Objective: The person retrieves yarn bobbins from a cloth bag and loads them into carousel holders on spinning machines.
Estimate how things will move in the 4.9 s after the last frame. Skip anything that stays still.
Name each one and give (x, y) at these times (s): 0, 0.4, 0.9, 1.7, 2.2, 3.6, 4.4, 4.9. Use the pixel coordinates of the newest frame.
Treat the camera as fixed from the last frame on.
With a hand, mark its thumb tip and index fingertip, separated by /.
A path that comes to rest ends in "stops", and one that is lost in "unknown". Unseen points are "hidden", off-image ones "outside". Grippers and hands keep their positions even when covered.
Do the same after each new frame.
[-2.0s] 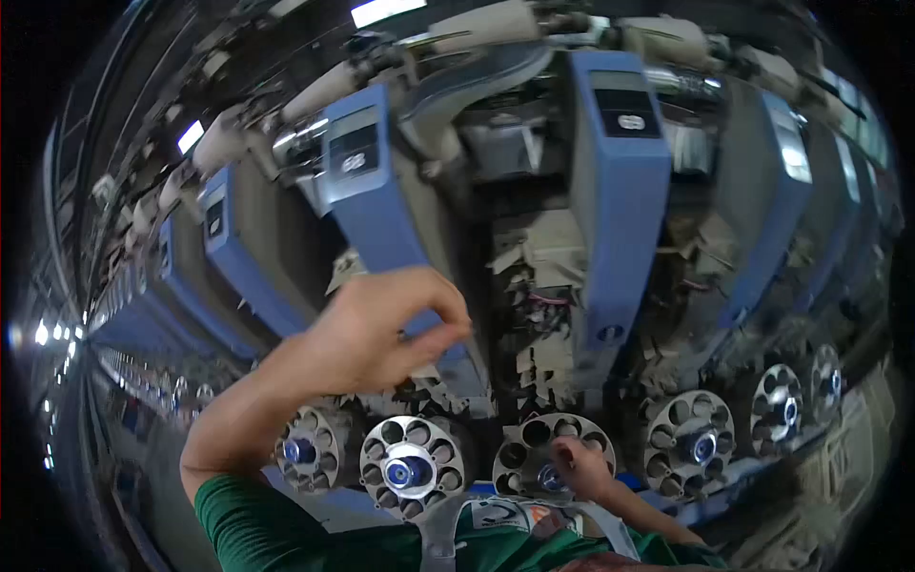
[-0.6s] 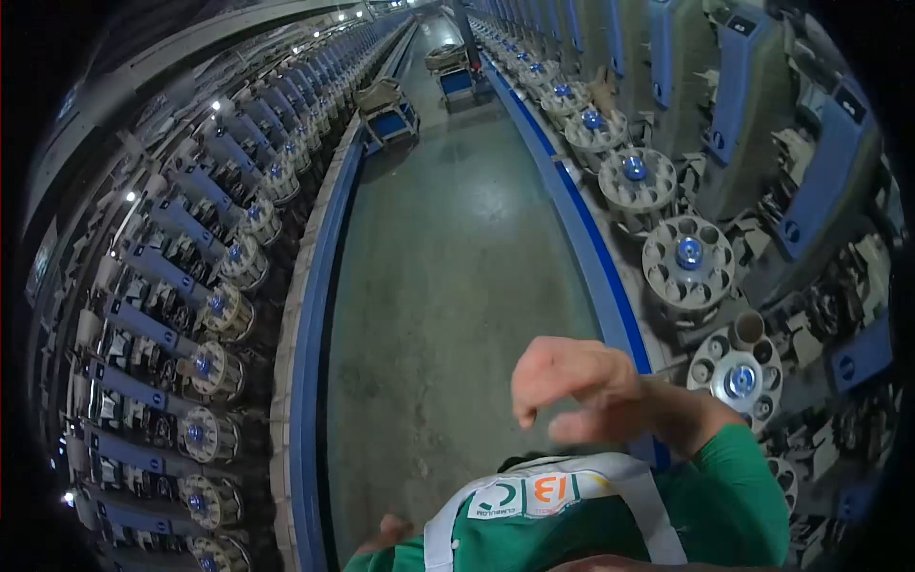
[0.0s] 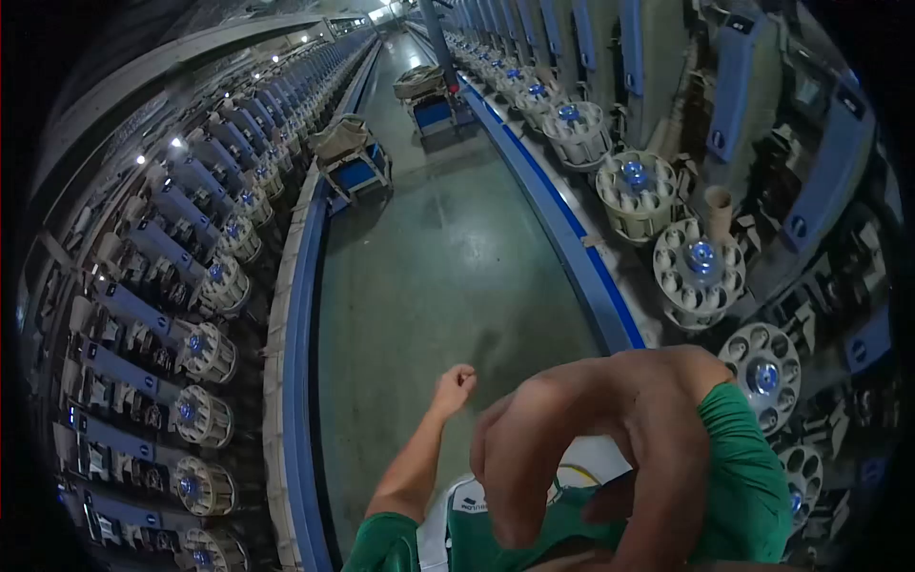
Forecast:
white yarn bobbin: hidden hidden hidden hidden hidden (431, 48) (438, 39) (449, 35)
white yarn bobbin: hidden hidden hidden hidden hidden (421, 56) (431, 40) (446, 38)
white yarn bobbin: hidden hidden hidden hidden hidden (416, 57) (428, 40) (441, 40)
left hand: (471, 385)/(469, 375) (419, 347)/(417, 349) (409, 159)/(408, 161) (402, 111)/(402, 113) (408, 76)/(408, 78) (418, 52)/(420, 54) (430, 36)/(436, 38) (445, 35)/(448, 36)
right hand: (638, 513)/(595, 561) (442, 53)/(423, 36) (431, 34)/(423, 24) (398, 29)/(396, 25) (426, 59)/(426, 61) (426, 51)/(428, 53) (445, 42)/(445, 43) (462, 36)/(462, 38)

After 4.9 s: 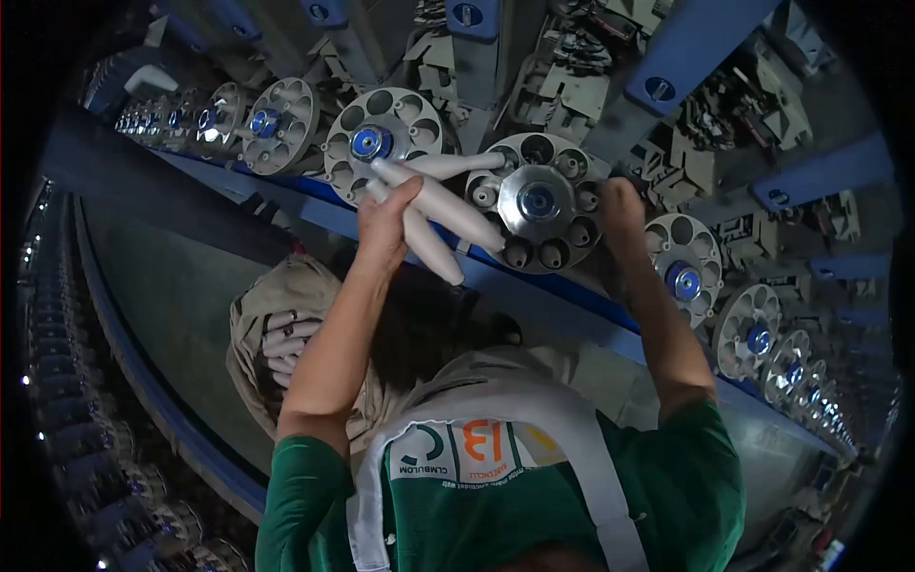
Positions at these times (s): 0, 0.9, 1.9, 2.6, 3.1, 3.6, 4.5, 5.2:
white yarn bobbin: (443, 207) (308, 223) hidden hidden hidden hidden hidden hidden
white yarn bobbin: (423, 240) (293, 256) (272, 156) hidden hidden hidden hidden hidden
white yarn bobbin: hidden hidden hidden hidden (166, 171) (220, 108) hidden hidden
left hand: (419, 182)/(417, 168) (264, 189)/(290, 194) (274, 155)/(279, 159) (166, 240)/(168, 233) (163, 137)/(174, 134) (201, 102)/(206, 99) (178, 159)/(182, 166) (220, 121)/(222, 116)
right hand: (608, 182)/(604, 187) (317, 216)/(319, 204) (295, 123)/(292, 125) (360, 150)/(381, 133) (163, 179)/(174, 181) (275, 72)/(278, 82) (236, 72)/(229, 78) (232, 101)/(234, 81)

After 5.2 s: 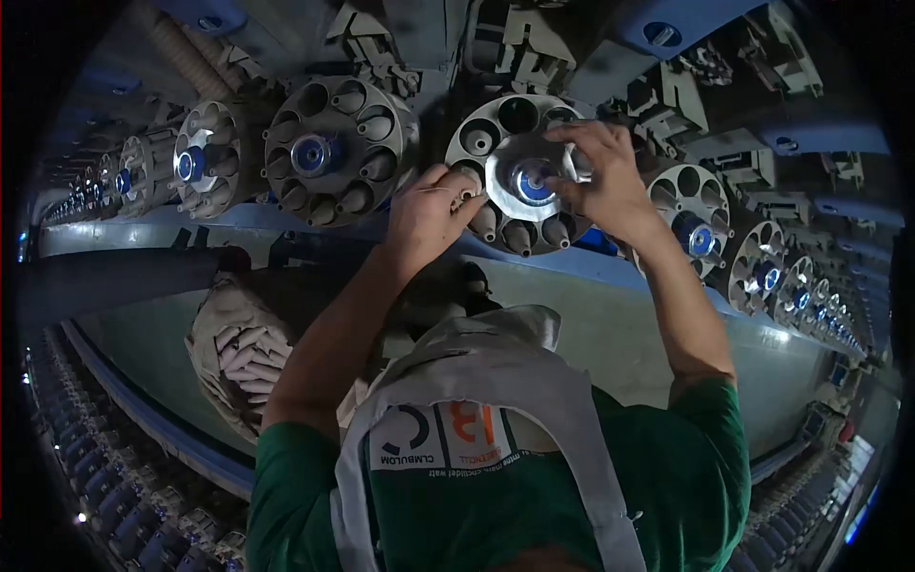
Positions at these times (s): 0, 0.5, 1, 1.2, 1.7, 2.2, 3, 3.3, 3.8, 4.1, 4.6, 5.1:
left hand: (477, 201)/(472, 189) (402, 208)/(392, 195) (469, 221)/(471, 203) (350, 251)/(365, 245) (244, 382)/(253, 381) (233, 371)/(241, 374) (255, 394)/(253, 396) (213, 378)/(213, 376) (129, 244)/(129, 226) unknown
right hand: (563, 185)/(556, 139) (597, 145)/(590, 141) (483, 173)/(489, 186) (569, 146)/(579, 142) (355, 263)/(359, 211) (537, 193)/(573, 160) (250, 170)/(254, 151) (229, 179)/(243, 124) unknown

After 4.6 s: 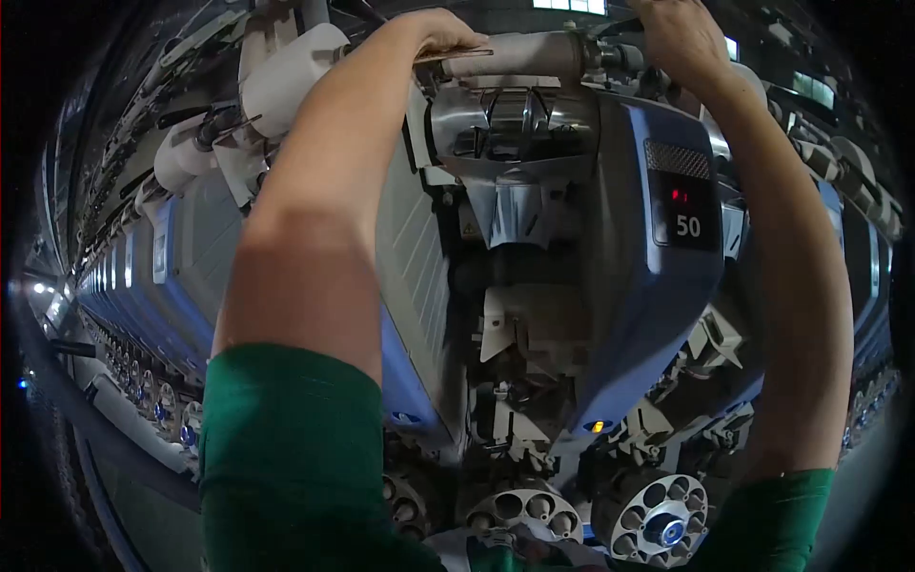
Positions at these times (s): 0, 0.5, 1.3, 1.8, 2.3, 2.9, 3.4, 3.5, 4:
left hand: (607, 96)/(589, 107) (689, 187)/(662, 206) (560, 495)/(529, 483) outside (441, 566)/outside outside outside outside outside
right hand: (654, 55)/(650, 22) (662, 53)/(661, 21) (659, 39)/(666, 6) (663, 289)/(683, 255) (596, 426)/(602, 426) (468, 509)/(471, 487) (449, 536)/(474, 514) (430, 553)/(431, 533) outside

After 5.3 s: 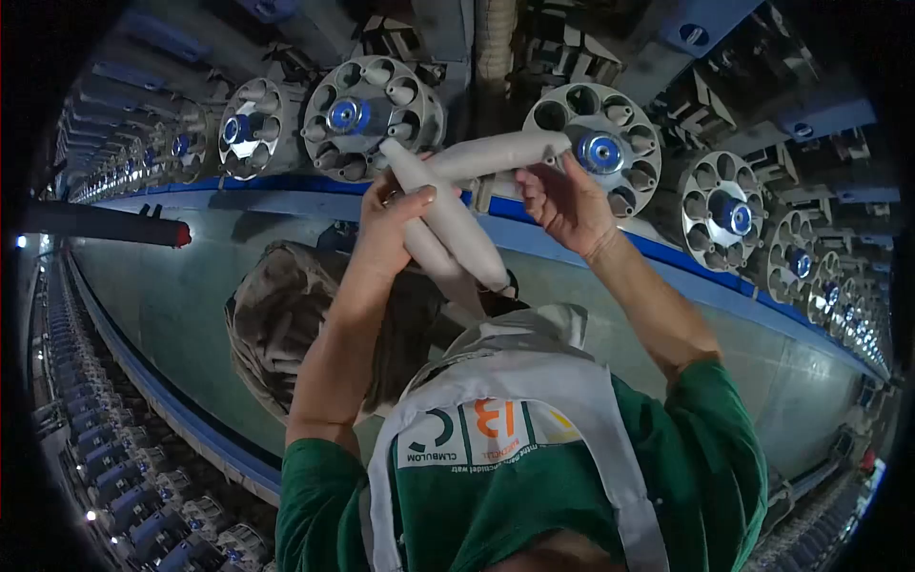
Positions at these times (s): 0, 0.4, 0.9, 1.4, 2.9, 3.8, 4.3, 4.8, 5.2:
white yarn bobbin: (490, 154) (508, 128) hidden hidden hidden hidden hidden hidden hidden
white yarn bobbin: (446, 217) (533, 147) (340, 207) (269, 220) hidden hidden hidden hidden hidden
white yarn bobbin: (436, 265) (502, 188) (329, 242) (248, 258) (218, 167) (199, 258) (175, 299) (160, 247) (158, 188)
white yarn bobbin: hidden hidden hidden hidden hidden hidden (204, 326) (168, 265) (167, 206)
left hand: (431, 193)/(430, 157) (543, 142)/(516, 112) (321, 183)/(329, 176) (229, 197)/(244, 195) (214, 106)/(227, 108) (211, 319)/(213, 321) (195, 312)/(202, 316) (153, 251)/(162, 246) (157, 188)/(164, 183)
right hand: (561, 152)/(518, 170) (549, 115)/(536, 121) (647, 158)/(652, 166) (319, 179)/(332, 166) (369, 120)/(378, 112) (198, 260)/(208, 261) (175, 305)/(183, 302) (177, 223)/(185, 225) (173, 149)/(174, 161)

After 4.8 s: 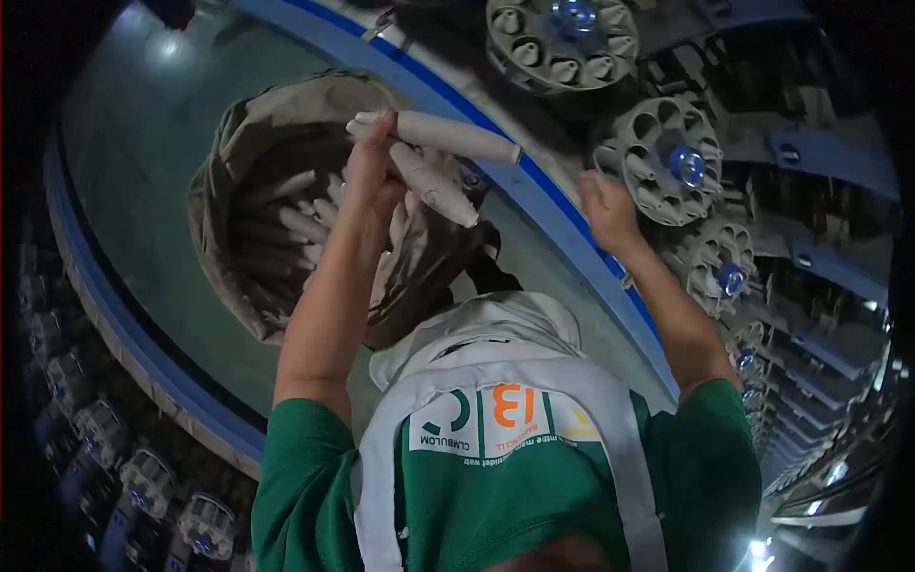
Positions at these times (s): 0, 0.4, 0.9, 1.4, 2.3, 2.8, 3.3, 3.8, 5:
white yarn bobbin: (446, 134) (658, 134) (671, 128) (677, 138) hidden hidden hidden hidden hidden
white yarn bobbin: (423, 179) (633, 169) (641, 145) (638, 103) (676, 106) (694, 109) hidden hidden hidden
left hand: (392, 111)/(410, 117) (649, 122)/(635, 113) (667, 133)/(664, 118) (658, 42)/(656, 66) unknown
right hand: (583, 179)/(579, 190) (721, 155)/(715, 174) (737, 144)/(733, 163) (633, 145)/(646, 147) (726, 159)/(717, 160) (760, 139)/(756, 146) (730, 186)/(726, 188) (696, 171)/(708, 156) (247, 156)/(264, 134)

